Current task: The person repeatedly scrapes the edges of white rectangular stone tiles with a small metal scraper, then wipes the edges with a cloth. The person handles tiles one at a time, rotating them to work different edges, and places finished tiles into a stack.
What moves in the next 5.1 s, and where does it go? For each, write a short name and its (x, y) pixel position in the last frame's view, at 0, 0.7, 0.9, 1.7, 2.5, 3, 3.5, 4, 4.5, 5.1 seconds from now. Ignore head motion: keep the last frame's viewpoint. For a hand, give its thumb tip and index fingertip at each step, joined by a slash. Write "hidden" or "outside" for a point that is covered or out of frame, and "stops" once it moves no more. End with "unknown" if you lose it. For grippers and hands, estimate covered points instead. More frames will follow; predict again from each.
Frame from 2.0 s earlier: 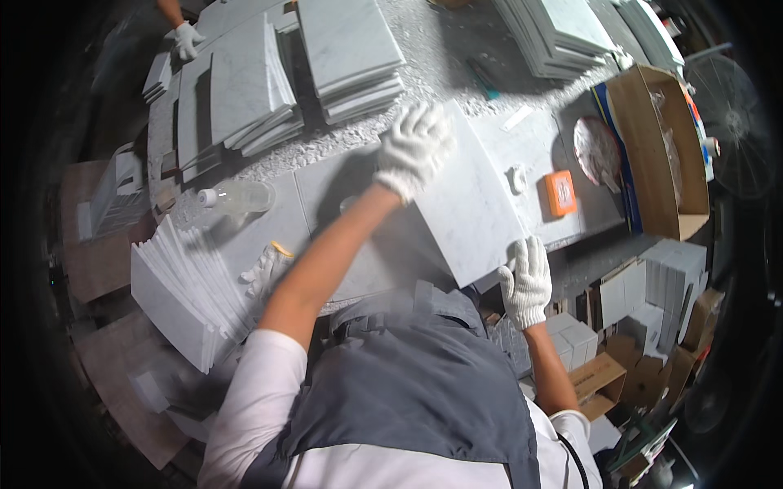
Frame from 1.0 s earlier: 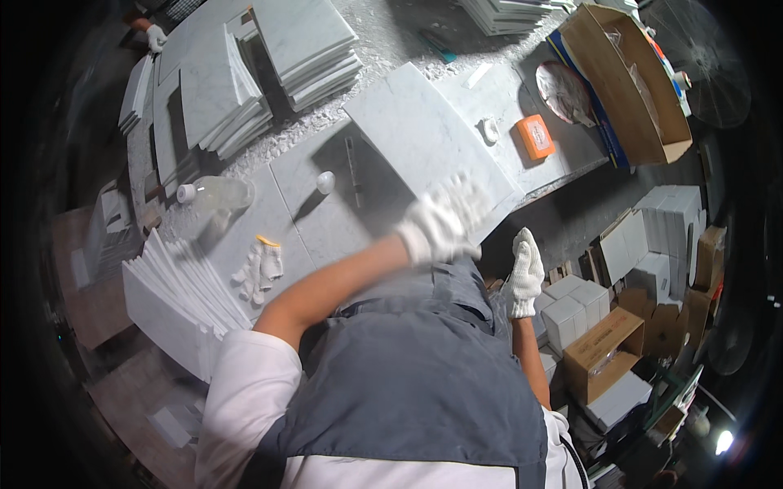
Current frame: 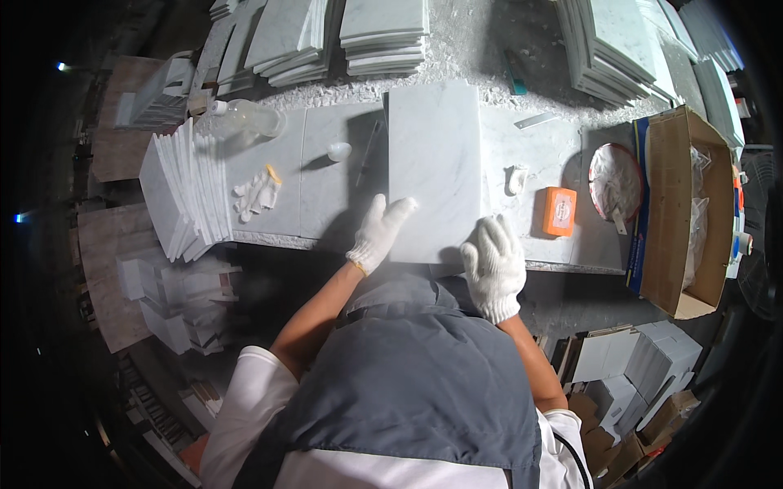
white marble tile: (434, 171) (429, 179) (440, 160) (478, 2) outside stops
left hand: (409, 206)/(390, 202) (394, 193)/(388, 198) (398, 180)/(397, 184) (463, 140)/(459, 113) (463, 141)/(459, 118) (452, 145)/(452, 119) (464, 140)/(462, 113) (452, 144)/(449, 121) (461, 141)/(457, 118) (467, 135)/(461, 110)
right hand: (467, 243)/(482, 225) (470, 235)/(489, 213) (466, 196)/(474, 188) (510, 5)/(500, 11) outside/(487, 6) outside/(485, 3) outside/(485, 5) outside/(487, 5) outside/(488, 6) outside

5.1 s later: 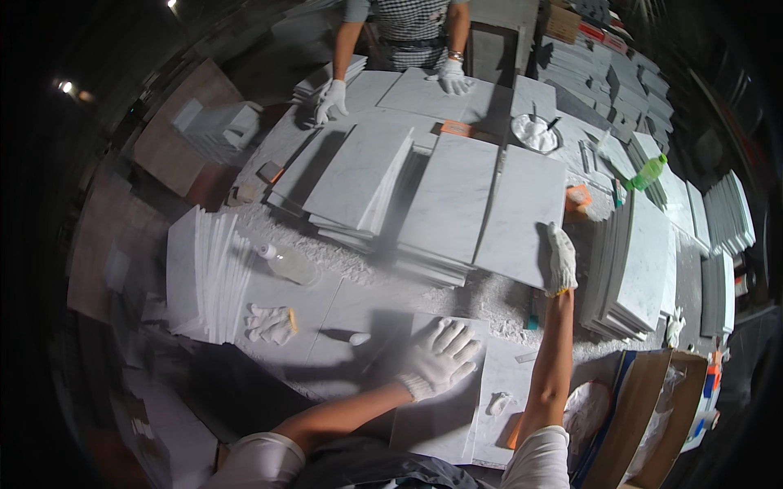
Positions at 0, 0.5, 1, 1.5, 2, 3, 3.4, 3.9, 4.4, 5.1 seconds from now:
white marble tile: (524, 215) (465, 203) (366, 179) (369, 172) (360, 171) stops
left hand: (473, 365)/(476, 340) (479, 363)/(487, 340) (480, 362)/(486, 345) (462, 357)/(479, 336) (468, 365)/(473, 354) (472, 356)/(485, 334) (440, 460)/(468, 443) (441, 442)/(467, 427) (386, 405)/(383, 390) (394, 401)/(384, 386)
right hand: (554, 223)/(542, 224) (493, 212)/(486, 209) (393, 175)/(382, 177) (381, 184)/(391, 186) (368, 214)/(373, 199) (470, 438)/(487, 425) (474, 447)/(491, 435) (481, 467)/(483, 454) (458, 453)/(477, 440) (428, 449)/(443, 439)

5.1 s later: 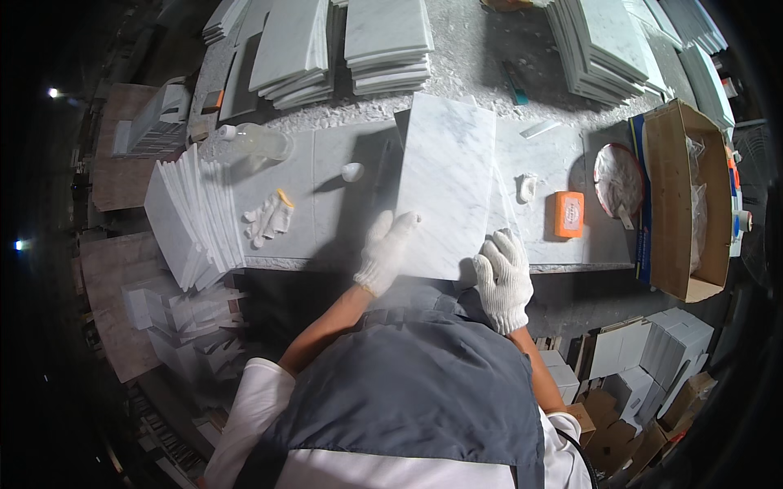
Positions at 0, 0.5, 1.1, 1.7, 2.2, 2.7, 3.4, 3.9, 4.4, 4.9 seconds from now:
white marble tile with dark veins: (445, 186) (455, 169) (459, 176) (467, 173) (450, 192) (452, 194) stops
small white cloth: (527, 188) (527, 188) (527, 188) (527, 188) (525, 187) (528, 168) (464, 175) (470, 180) (487, 154) (485, 157)
left hand: (414, 219)/(401, 217) (402, 217)/(398, 216) (399, 220)/(400, 222) (415, 217)/(402, 234) (404, 218)/(405, 224) (414, 220)/(403, 218) (422, 218)/(416, 233) stops
right hand: (475, 260)/(486, 244) (480, 196)/(529, 169) (511, 179)/(498, 183) (489, 209)/(489, 198) (518, 204)/(532, 193) (530, 187)/(537, 177) (476, 184)/(478, 182) (483, 197)/(486, 185) (489, 173)/(497, 171) (490, 166)/(484, 159)

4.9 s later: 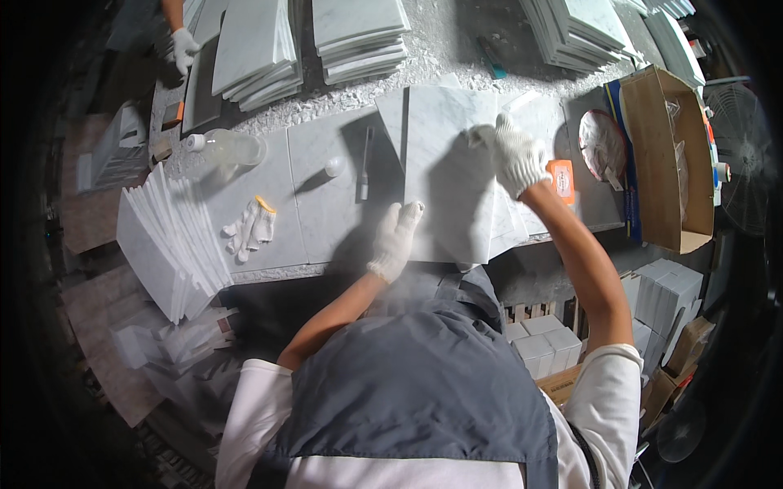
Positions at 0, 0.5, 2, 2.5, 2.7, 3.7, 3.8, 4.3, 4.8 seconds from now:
white marble tile with dark veins: (449, 174) (449, 175) (448, 166) (447, 161) (448, 160) (436, 155) (434, 155) (435, 155) (439, 159)
small white cloth: (473, 134) (459, 179) (529, 171) (517, 187) stops
small metal scraper: (613, 180) (613, 180) (613, 180) (613, 180) (613, 180) (613, 180) (611, 177) (594, 164) (599, 173)
left hand: (416, 205)/(410, 218) (412, 206)/(409, 215) (396, 189)/(402, 196) (395, 183)/(399, 190) (391, 189)/(395, 194) (371, 191)/(368, 189) (370, 191)/(364, 189) (364, 192)/(363, 188) (374, 190)/(374, 191)
right hand: (479, 143)/(472, 136) (473, 185)/(467, 184) (521, 201)/(532, 179) (522, 190)/(536, 167) (528, 188)/(535, 182) (608, 183)/(610, 175) (603, 180)/(604, 173) (598, 178)/(597, 171) (605, 188)/(603, 181)

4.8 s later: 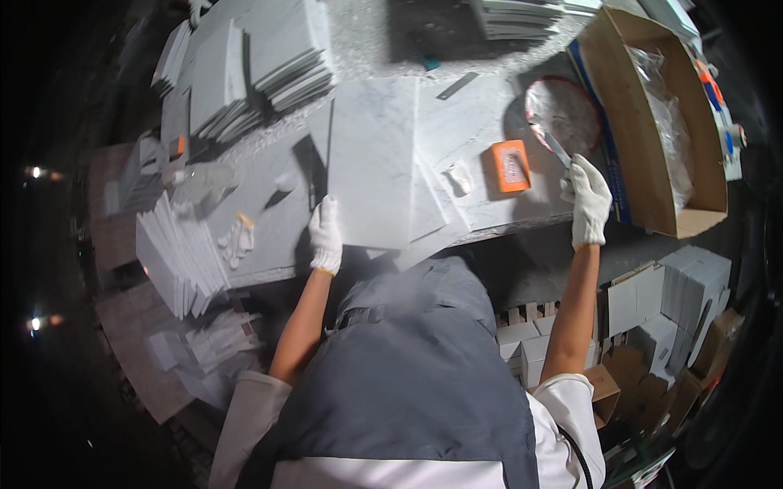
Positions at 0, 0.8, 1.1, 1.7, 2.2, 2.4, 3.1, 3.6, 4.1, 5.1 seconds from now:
small metal scraper: (557, 149) (377, 239) (370, 243) (376, 264) (356, 250) (355, 243) (362, 242) (358, 245) (359, 244) (379, 247)
small white squeeze bottle: (285, 182) (285, 182) (285, 182) (287, 182) (282, 203) (286, 217) (283, 234) (292, 239) (297, 241) (328, 240)
left hand: (325, 199)/(333, 199) (337, 215)/(344, 213) (318, 222)/(323, 218) (307, 185)/(280, 172) (297, 200)/(289, 188) (304, 216)/(294, 203) (304, 233)/(296, 218) (313, 239)/(303, 219) (319, 242)/(307, 220) (334, 245)/(331, 221)
right hand: (575, 166)/(574, 158) (406, 252)/(412, 238) (407, 259)/(410, 246) (385, 272)/(385, 265) (378, 265)/(374, 241) (376, 260)/(378, 238) (384, 262)/(379, 239) (381, 263)/(374, 238) (384, 262)/(378, 240) (396, 265)/(393, 239)

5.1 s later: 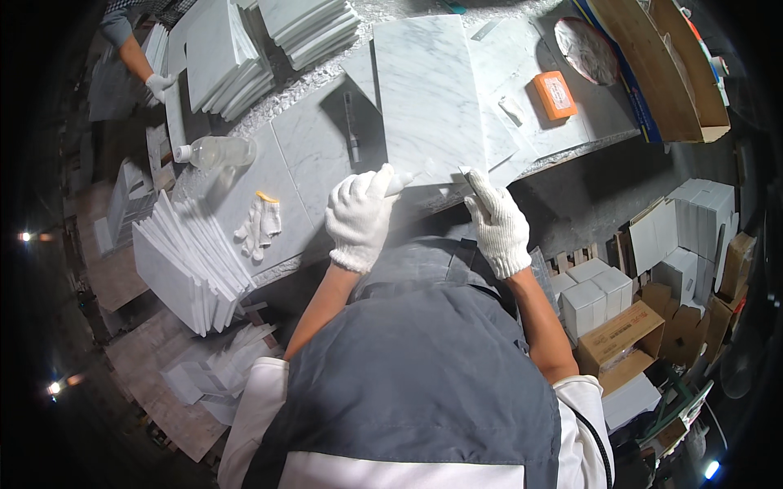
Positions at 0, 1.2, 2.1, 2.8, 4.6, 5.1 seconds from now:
small metal scraper: (465, 175) (468, 174) (467, 173) (470, 174) (445, 227) (447, 227)
small white squeeze bottle: (396, 182) (406, 176) (408, 172) (387, 182) (315, 179) (315, 179)
left hand: (390, 199)/(389, 167) (393, 190)/(394, 172) (391, 193)/(395, 166) (385, 194)/(375, 170) (428, 192)/(410, 139) (435, 186)/(428, 129)
right hand: (472, 202)/(466, 172) (472, 198)/(473, 169) (472, 199)/(473, 169) (475, 198)/(481, 168) (460, 238)/(457, 233) (465, 241)/(461, 233)

